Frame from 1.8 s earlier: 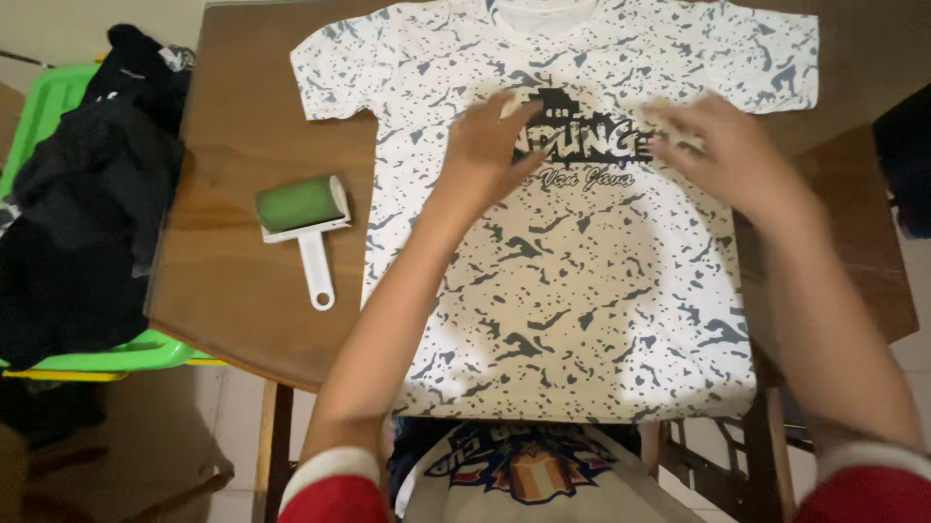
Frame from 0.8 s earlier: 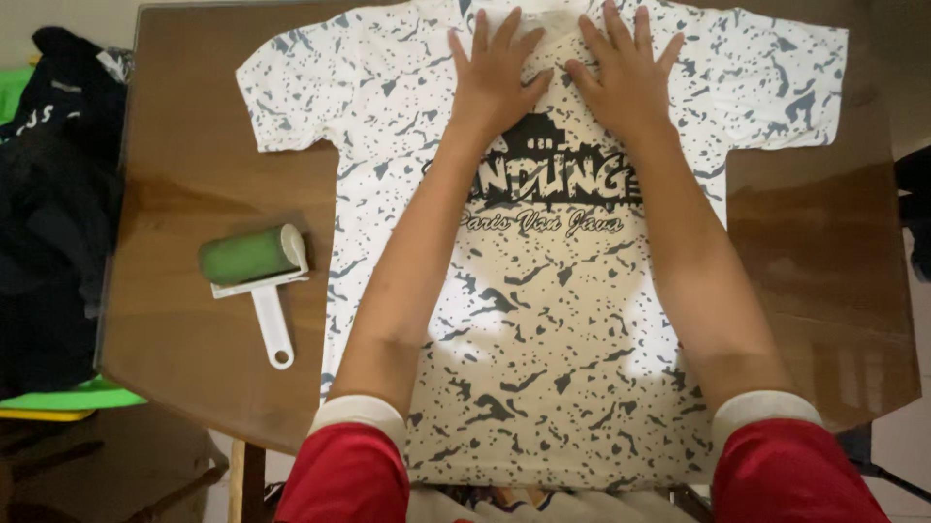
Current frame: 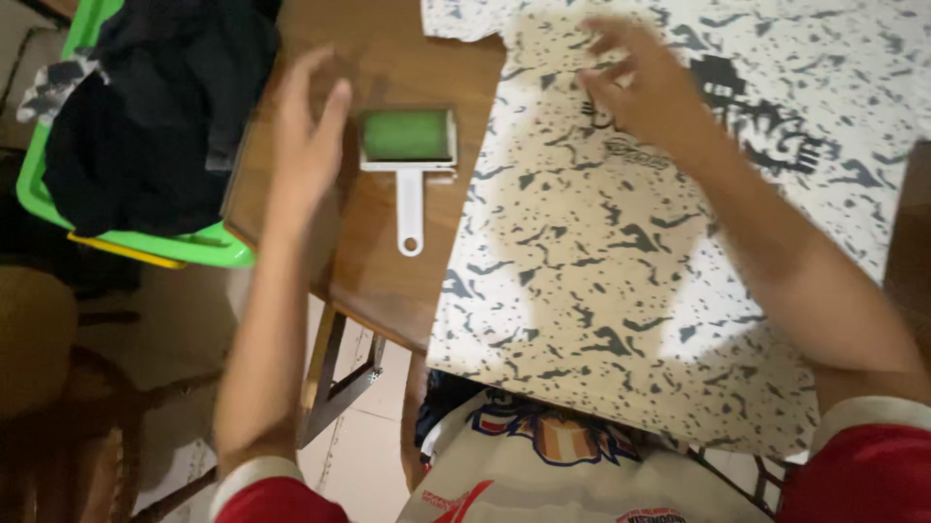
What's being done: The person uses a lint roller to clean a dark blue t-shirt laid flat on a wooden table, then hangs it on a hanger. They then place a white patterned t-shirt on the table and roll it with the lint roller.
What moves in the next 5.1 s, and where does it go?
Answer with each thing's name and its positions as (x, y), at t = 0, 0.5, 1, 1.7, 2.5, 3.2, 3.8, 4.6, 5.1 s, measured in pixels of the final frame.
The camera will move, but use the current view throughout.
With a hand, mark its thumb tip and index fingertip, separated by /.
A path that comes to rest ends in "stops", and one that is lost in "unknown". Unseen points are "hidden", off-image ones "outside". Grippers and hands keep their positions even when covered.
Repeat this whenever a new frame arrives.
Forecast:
green lint roller with white handle: (409, 154) (403, 158) (497, 106) (896, 42) (870, 33) (877, 24) (857, 18) stops
left hand: (348, 83)/(333, 47) (387, 203)/(375, 161) (504, 195)/(479, 148) (688, 82)/(686, 14) outside outside outside outside outside
right hand: (584, 78)/(595, 24) (469, 189)/(473, 124) (527, 219)/(529, 126) (869, 103)/(882, 75) (851, 111)/(861, 84) (837, 118)/(852, 85) (749, 150)/(800, 69) (513, 290)/(496, 225) (645, 190)/(650, 125)

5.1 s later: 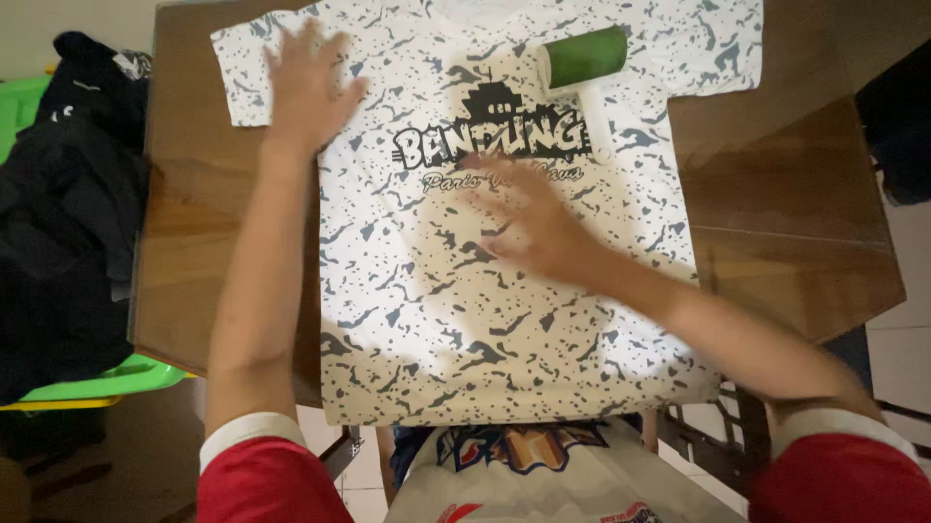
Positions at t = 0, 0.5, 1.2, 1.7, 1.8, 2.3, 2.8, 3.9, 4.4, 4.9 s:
green lint roller with white handle: (585, 74) (579, 76) (671, 33) (698, 32) (699, 42) outside outside outside stops
left hand: (365, 86)/(345, 37) (534, 124)/(522, 72) (579, 92)/(600, 36) (627, 56)/(633, 1) (631, 47)/(637, 0) (635, 48)/outside (635, 52)/(637, 5) (634, 49)/outside (641, 52)/(635, 2) (646, 55)/outside
right hand: (482, 248)/(459, 196) (591, 167)/(584, 117) (609, 127)/(613, 86) (714, 41)/(728, 32) (721, 36)/(735, 35) (719, 30)/(732, 18) (739, 15)/(734, 17) (716, 19)/(724, 8) (721, 17)/(732, 8) (723, 29)/(729, 23)

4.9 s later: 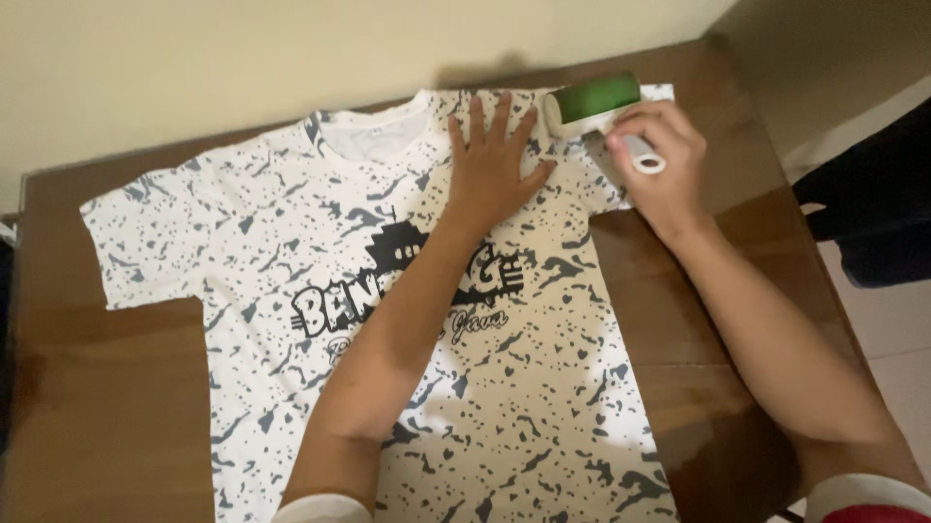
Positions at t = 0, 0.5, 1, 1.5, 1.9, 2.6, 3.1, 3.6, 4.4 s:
green lint roller with white handle: (598, 112) (600, 111) (602, 115) (604, 118) (602, 107) (603, 104) (618, 126) (623, 123) (618, 113)
right hand: (616, 143)/(620, 137) (619, 136)/(624, 135) (624, 137)/(626, 139) (620, 135)/(623, 136) (619, 130)/(623, 133) (631, 131)/(627, 132) (641, 127)/(641, 140) (655, 120)/(649, 134) (642, 124)/(640, 130)

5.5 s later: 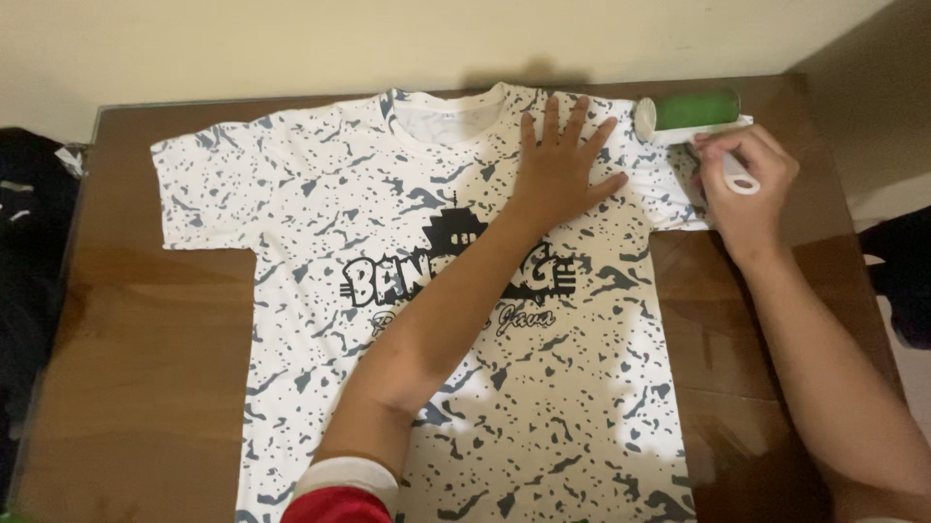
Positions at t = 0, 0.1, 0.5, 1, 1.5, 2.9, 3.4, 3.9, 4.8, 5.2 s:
green lint roller with white handle: (694, 123) (695, 123) (689, 129) (702, 129) (704, 140) (719, 139) (716, 138) (735, 145) (730, 133) (708, 132)
left hand: (623, 178)/(612, 117) (624, 180)/(612, 116) (649, 175)/(626, 82) (647, 170)/(617, 76) (637, 170)/(603, 83) (629, 198)/(618, 126) (628, 191)/(614, 124) (623, 191)/(607, 123) (625, 192)/(608, 125) (618, 184)/(600, 127)
right hand: (714, 149)/(709, 158) (711, 151)/(706, 158) (704, 156)/(701, 159) (716, 146)/(712, 151) (730, 153)/(724, 163) (764, 158)/(741, 161) (755, 157)/(748, 166) (772, 162)/(759, 171) (757, 148)/(736, 150) (735, 161)/(718, 169)

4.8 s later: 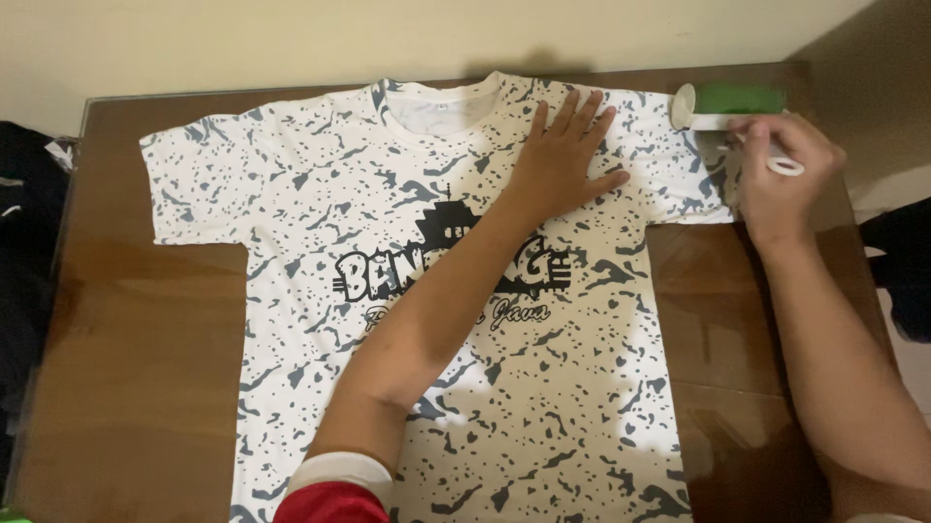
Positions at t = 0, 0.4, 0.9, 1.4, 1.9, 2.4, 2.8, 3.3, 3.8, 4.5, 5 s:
green lint roller with white handle: (733, 112) (710, 112) (694, 103) (691, 129) (682, 114) (682, 109) (684, 110) (683, 126) (685, 155) (688, 107) (703, 164)
left hand: (625, 174)/(608, 106) (617, 167)/(600, 108) (617, 162)/(601, 102) (616, 163)/(602, 105) (615, 165)/(600, 105) (615, 166)/(600, 103) (615, 167)/(601, 105) (612, 165)/(595, 106) (607, 163)/(592, 105) (624, 155)/(607, 95) (620, 160)/(604, 103)
right hand: (760, 127)/(738, 130) (737, 141)/(720, 149) (704, 140)/(697, 139) (715, 143)/(703, 143) (702, 140)/(693, 138) (713, 143)/(700, 137) (709, 142)/(697, 142) (710, 143)/(696, 146) (726, 153)/(710, 160) (718, 133)/(704, 141) (749, 178)/(735, 199)

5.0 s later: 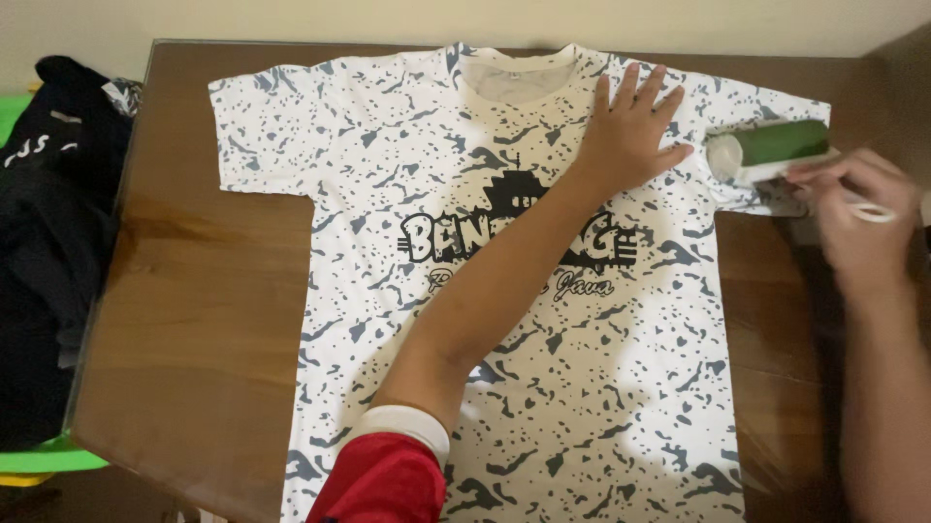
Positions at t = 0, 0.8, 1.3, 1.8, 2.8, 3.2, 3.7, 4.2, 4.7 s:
green lint roller with white handle: (775, 155) (783, 170) (781, 170) (771, 168) (762, 147) (774, 177) (779, 167) (784, 153) (785, 172)
left hand: (686, 147)/(675, 89) (679, 150)/(679, 97) (677, 151)/(681, 106) (679, 142)/(687, 105) (678, 146)/(683, 111) (678, 146)/(683, 105) (680, 144)/(680, 93) (682, 143)/(675, 84) (681, 143)/(676, 86)
right hand: (823, 171)/(805, 192) (834, 174)/(810, 194) (826, 179)/(808, 199) (815, 189)/(802, 208) (774, 195)/(774, 183) (815, 186)/(795, 201) (819, 192)/(801, 200) (813, 186)/(802, 182) (818, 189)/(803, 189)

